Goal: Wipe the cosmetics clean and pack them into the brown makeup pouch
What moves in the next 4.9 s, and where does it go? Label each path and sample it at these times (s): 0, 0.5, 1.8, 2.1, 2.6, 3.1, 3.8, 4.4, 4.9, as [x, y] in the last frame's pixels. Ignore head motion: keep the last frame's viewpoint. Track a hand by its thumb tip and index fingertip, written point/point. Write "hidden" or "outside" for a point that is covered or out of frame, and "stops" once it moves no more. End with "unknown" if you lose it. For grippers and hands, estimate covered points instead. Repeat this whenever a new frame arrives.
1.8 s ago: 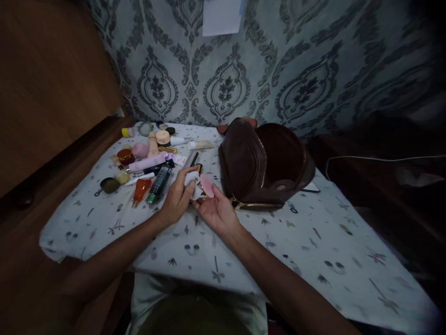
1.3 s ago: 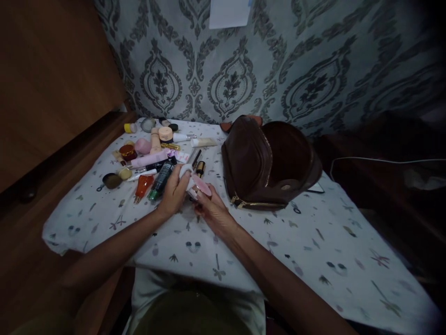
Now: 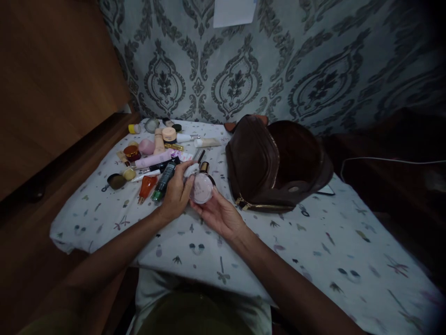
round clear powder jar with pink lid: [202, 189] [210, 191] [211, 185] [209, 184] [208, 183] [208, 181] [209, 182] stops
crumpled white wipe: [192, 170] [211, 188] [196, 176] [196, 178] [193, 174] [195, 173] [198, 178] [195, 174] [198, 177]
left hand: [193, 175]/[196, 162] [206, 196]/[221, 182] [195, 176]/[200, 171] [204, 184]/[205, 169] [197, 177]/[199, 167] [198, 178]/[201, 164] [201, 182]/[206, 168] [197, 178]/[200, 164] [200, 182]/[205, 167]
right hand: [210, 186]/[202, 182] [213, 182]/[207, 181] [205, 189]/[207, 181] [218, 180]/[212, 175] [209, 187]/[210, 179] [219, 176]/[211, 180] [215, 179]/[212, 176] [210, 186]/[213, 178] [217, 177]/[210, 182]

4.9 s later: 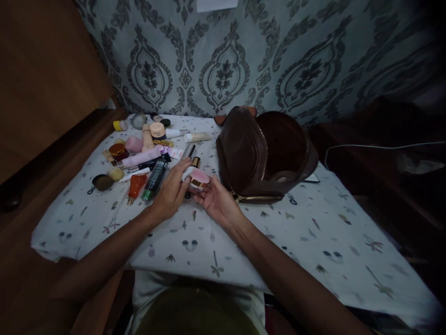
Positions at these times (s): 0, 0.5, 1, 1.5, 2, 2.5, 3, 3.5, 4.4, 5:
round clear powder jar with pink lid: [199, 180] [198, 179] [201, 183] [203, 181] [201, 184] [204, 178] [206, 174] [211, 175] [200, 179] [193, 187]
crumpled white wipe: [187, 173] [186, 173] [200, 181] [191, 180] [188, 177] [208, 193] [203, 186] [198, 184] [180, 173] [180, 170]
left hand: [189, 178]/[194, 162] [189, 178]/[194, 162] [196, 190]/[208, 169] [193, 185]/[202, 165] [189, 181]/[197, 161] [203, 195]/[223, 183] [202, 193]/[224, 185] [197, 192]/[213, 195] [188, 176]/[181, 165] [183, 171]/[183, 161]
right hand: [206, 172]/[200, 177] [198, 182]/[200, 174] [207, 177]/[205, 179] [209, 183]/[204, 184] [208, 195]/[195, 177] [210, 178]/[198, 183] [215, 170]/[201, 174] [221, 171]/[207, 173] [211, 171]/[200, 172] [199, 185]/[193, 182]

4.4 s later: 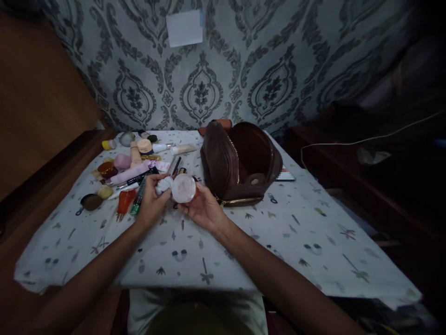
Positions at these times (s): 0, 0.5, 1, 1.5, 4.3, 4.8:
round clear powder jar with pink lid: [183, 189] [176, 197] [175, 199] [243, 166] hidden hidden
crumpled white wipe: [164, 185] [164, 182] [157, 184] [183, 183] hidden hidden
left hand: [172, 187]/[165, 177] [167, 183]/[167, 173] [161, 187]/[161, 179] [194, 181]/[196, 184] [228, 191]/[234, 176] [228, 191]/[235, 176]
right hand: [192, 181]/[183, 182] [180, 195]/[177, 192] [179, 196]/[175, 192] [247, 162]/[222, 166] unknown

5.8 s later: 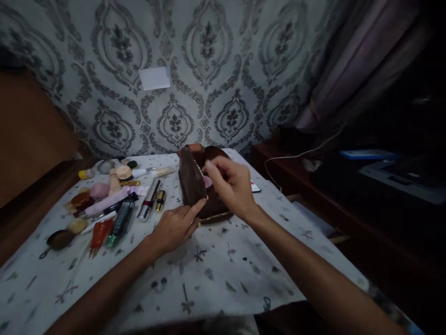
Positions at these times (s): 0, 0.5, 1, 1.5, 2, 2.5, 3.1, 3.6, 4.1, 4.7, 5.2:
beige glass foundation bottle: hidden [109, 166] [109, 166] [109, 166] [109, 166] [109, 166] [109, 166] hidden hidden [126, 150] [157, 210]
left hand: [196, 218]/[204, 201] [161, 222]/[161, 219] [153, 222]/[154, 217] [154, 223]/[156, 219] [153, 223]/[155, 221] [152, 221]/[155, 219] [154, 221]/[155, 219] [132, 172]/[132, 173] [132, 163]/[132, 158] [124, 151]/[124, 151] [154, 214]/[158, 205]
right hand: [207, 163]/[206, 178] [155, 222]/[162, 234] [147, 213]/[154, 225] [147, 213]/[154, 225] [147, 212]/[155, 225] [149, 212]/[155, 224] [150, 211]/[154, 222] [155, 207]/[155, 208] [156, 205]/[155, 211] [158, 205]/[154, 212] [156, 205]/[159, 200]

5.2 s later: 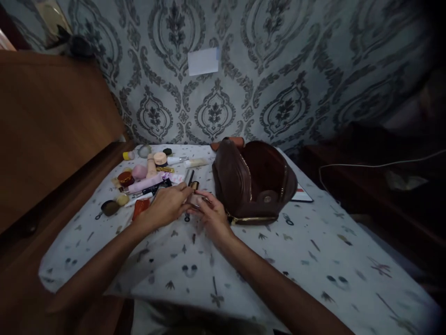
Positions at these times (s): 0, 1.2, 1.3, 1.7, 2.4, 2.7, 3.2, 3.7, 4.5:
crumpled white wipe: hidden [167, 212] [168, 212] [170, 216] [173, 206] [174, 196] [183, 205] [177, 201] [171, 199]
beige glass foundation bottle: [195, 200] [192, 206] [192, 207] [194, 210] [197, 209] [199, 209] [196, 213] [193, 214] [190, 215]
black square bottle cap: hidden [175, 194] [177, 194] [180, 199] [189, 200] [191, 199] [192, 201] [187, 204] [182, 200]
left hand: [190, 204]/[194, 196] [172, 182]/[177, 199] [174, 185]/[179, 199] [181, 195]/[180, 202] [178, 193]/[181, 190] [175, 196]/[175, 184] [188, 207]/[192, 195] [184, 201]/[187, 195] [180, 197]/[182, 191]
right hand: [197, 196]/[196, 191] [192, 211]/[193, 213] [192, 212]/[193, 212] [191, 215]/[192, 213] [192, 214]/[194, 211] [195, 212]/[198, 209] [193, 218]/[196, 217] [191, 216]/[192, 207] [191, 208]/[186, 215]

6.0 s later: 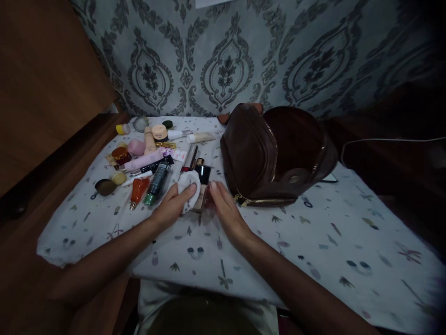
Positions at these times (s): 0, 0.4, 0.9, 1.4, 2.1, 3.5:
crumpled white wipe: [189, 189] [193, 194] [188, 195] [185, 192] [186, 192] [176, 184]
beige glass foundation bottle: [200, 196] [203, 202] [206, 194] [201, 191] [200, 196] [194, 186]
black square bottle cap: [203, 174] [211, 181] [223, 169] [216, 173] [217, 181] [220, 187]
left hand: [199, 185]/[203, 186] [204, 190]/[209, 194] [201, 190]/[207, 192] [198, 186]/[201, 187] [197, 186]/[199, 187] [190, 177]/[194, 172]

